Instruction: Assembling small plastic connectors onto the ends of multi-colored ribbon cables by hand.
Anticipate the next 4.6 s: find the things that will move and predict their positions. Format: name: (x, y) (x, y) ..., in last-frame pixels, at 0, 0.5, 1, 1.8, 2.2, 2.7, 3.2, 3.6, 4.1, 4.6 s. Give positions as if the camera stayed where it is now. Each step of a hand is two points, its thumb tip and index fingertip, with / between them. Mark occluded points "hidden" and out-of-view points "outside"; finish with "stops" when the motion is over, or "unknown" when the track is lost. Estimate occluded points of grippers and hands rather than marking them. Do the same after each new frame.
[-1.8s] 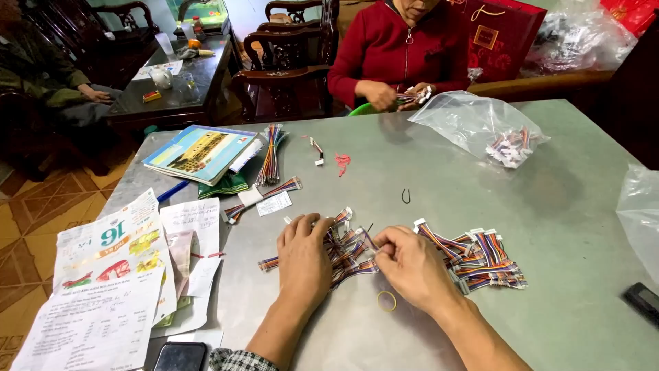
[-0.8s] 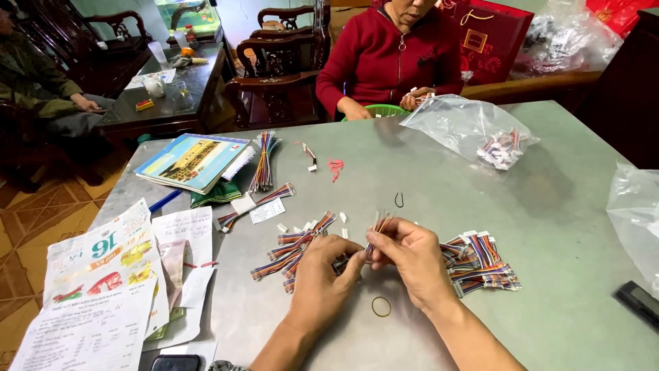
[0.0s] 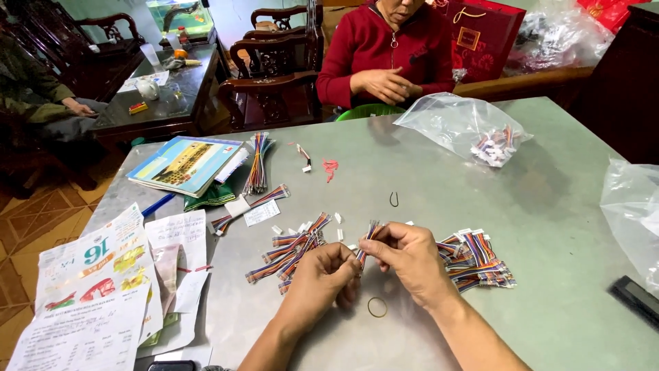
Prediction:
multi-colored ribbon cable: (364, 250) (370, 250) (362, 245) (364, 250) (360, 269) (360, 263) (364, 252) (364, 253) (365, 251) (384, 238)
left hand: (358, 263)/(355, 276) (365, 264)/(359, 276) (357, 252)/(354, 268) (365, 258)/(356, 274) (350, 246)/(351, 250) (354, 247)/(349, 262) (371, 265)/(352, 278) (368, 267)/(363, 275) (361, 258)/(360, 265) (348, 261)/(346, 247)
right hand: (360, 243)/(367, 251) (370, 232)/(381, 240) (365, 236)/(370, 247) (358, 244)/(365, 251) (351, 256)/(359, 268) (353, 250)/(374, 265) (358, 245)/(367, 254) (361, 238)/(372, 248) (357, 240)/(361, 246) (375, 227)/(383, 237)

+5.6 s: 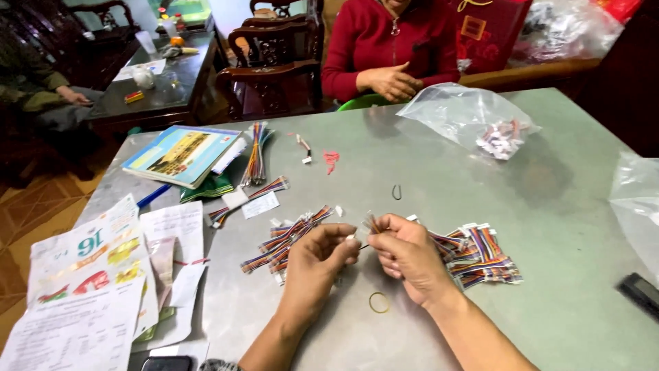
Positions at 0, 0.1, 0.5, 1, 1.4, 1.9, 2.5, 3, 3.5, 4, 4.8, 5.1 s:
multi-colored ribbon cable: (376, 230) (376, 229) (374, 230) (372, 235) (370, 238) (369, 241) (373, 259) (369, 241) (375, 234) stops
left hand: (356, 242)/(354, 232) (355, 241)/(355, 233) (342, 233)/(352, 223) (343, 234)/(351, 228) (340, 232)/(347, 236) (344, 234)/(351, 232) (343, 237)/(354, 233) (351, 236)/(352, 242) (352, 244)/(357, 226) (348, 246)/(356, 230) (353, 246)/(357, 228) (354, 245)/(359, 228)
right hand: (366, 238)/(373, 236) (367, 237)/(372, 234) (362, 238)/(361, 239) (360, 244)/(359, 239) (359, 246)/(360, 247) (360, 245)/(359, 245) (358, 247)/(360, 250) (358, 244)/(363, 247) (366, 244)/(370, 246) (357, 250)/(365, 247) (366, 242)/(369, 244) (364, 246)/(369, 248)

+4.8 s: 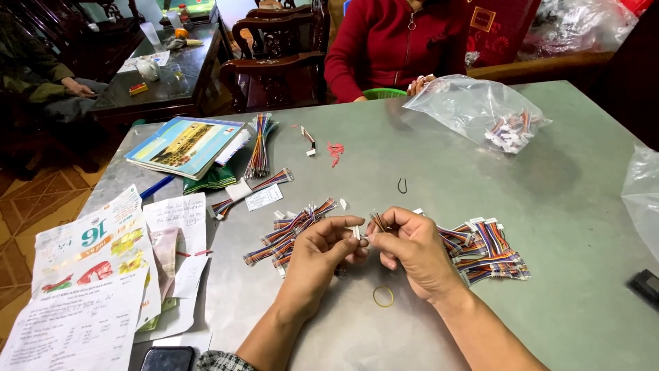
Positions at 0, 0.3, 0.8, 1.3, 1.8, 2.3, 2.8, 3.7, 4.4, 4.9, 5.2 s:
multi-colored ribbon cable: (380, 226) (378, 228) (373, 232) (375, 230) (379, 226) (374, 232) (377, 229) (373, 232) (376, 243) (369, 234) (367, 233)
left hand: (357, 239)/(361, 221) (358, 238)/(363, 221) (353, 240)/(361, 228) (357, 230)/(361, 236) (356, 237)/(363, 222) (356, 240)/(365, 232) (356, 236)/(365, 224) (353, 238)/(361, 225) (348, 238)/(354, 224) stops
right hand: (370, 235)/(374, 238) (368, 239)/(373, 242) (363, 240)/(367, 241) (363, 239)/(368, 238) (369, 238)/(370, 239) (362, 241)/(370, 241) (369, 234)/(375, 239) (363, 238)/(371, 240) (359, 238)/(361, 239) stops

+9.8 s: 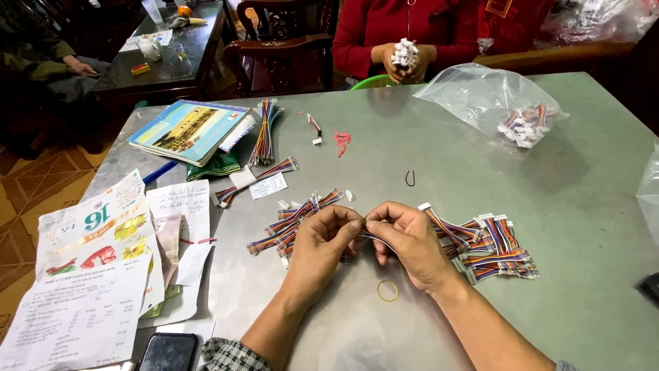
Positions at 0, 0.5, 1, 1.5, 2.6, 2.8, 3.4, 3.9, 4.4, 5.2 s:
multi-colored ribbon cable: (376, 237) (371, 225) (372, 223) (370, 224) (367, 227) (365, 228) (419, 214) (438, 230) stops
multi-colored ribbon cable: hidden hidden hidden hidden hidden hidden hidden (352, 229) (362, 221) (389, 193)
small white plastic connector: (364, 223) (364, 220) (361, 222) (361, 222) (360, 224) (360, 224) (402, 200) stops
pile of unfinished ribbon cables: (289, 225) (289, 225) (289, 225) (289, 225) (289, 225) (289, 225) (320, 229) (333, 225) (338, 227) (336, 218)
pile of ribbon cables with white connectors: (489, 247) (489, 247) (489, 247) (489, 247) (489, 247) (489, 247) (513, 246) (507, 240) stops
left hand: (358, 225)/(362, 221) (360, 222)/(363, 219) (355, 226)/(363, 213) (355, 226)/(361, 213) (358, 227)/(365, 216) (356, 226)/(365, 217) (285, 193)/(292, 195) (283, 184)/(296, 180) (334, 209)/(323, 196) (350, 212)/(347, 202)
right hand: (365, 224)/(364, 226) (366, 227)/(367, 226) (369, 223)/(370, 222) (367, 225)/(371, 226) (369, 226)/(371, 228) (366, 226)/(368, 225) (406, 207)/(413, 203) (367, 238)/(366, 221) (378, 215)/(373, 209) (383, 208)/(387, 193)

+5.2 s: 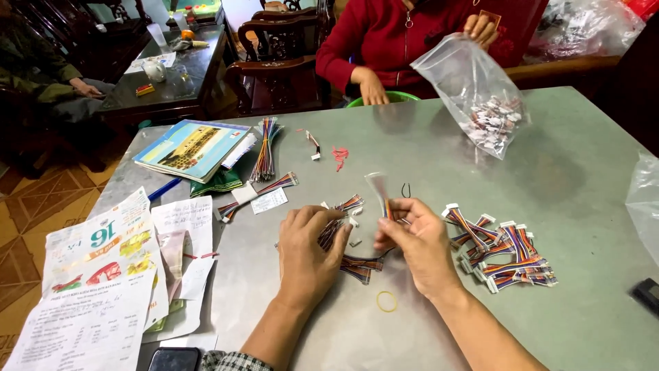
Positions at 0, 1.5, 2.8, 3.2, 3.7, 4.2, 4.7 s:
multi-colored ribbon cable: (385, 206) (386, 226) (389, 225) (387, 223) (378, 227) (379, 234) (374, 230)
left hand: (348, 225)/(345, 216) (358, 247)/(353, 237) (341, 223)/(353, 224) (348, 227)/(356, 217) (349, 226)/(353, 220) (350, 231)/(357, 232) (357, 228)/(359, 230)
right hand: (380, 221)/(383, 206) (379, 219)/(379, 221) (378, 222)/(373, 222) (371, 229)/(375, 231) (367, 234)/(361, 230) (365, 239)/(366, 240) (367, 237)/(367, 242)

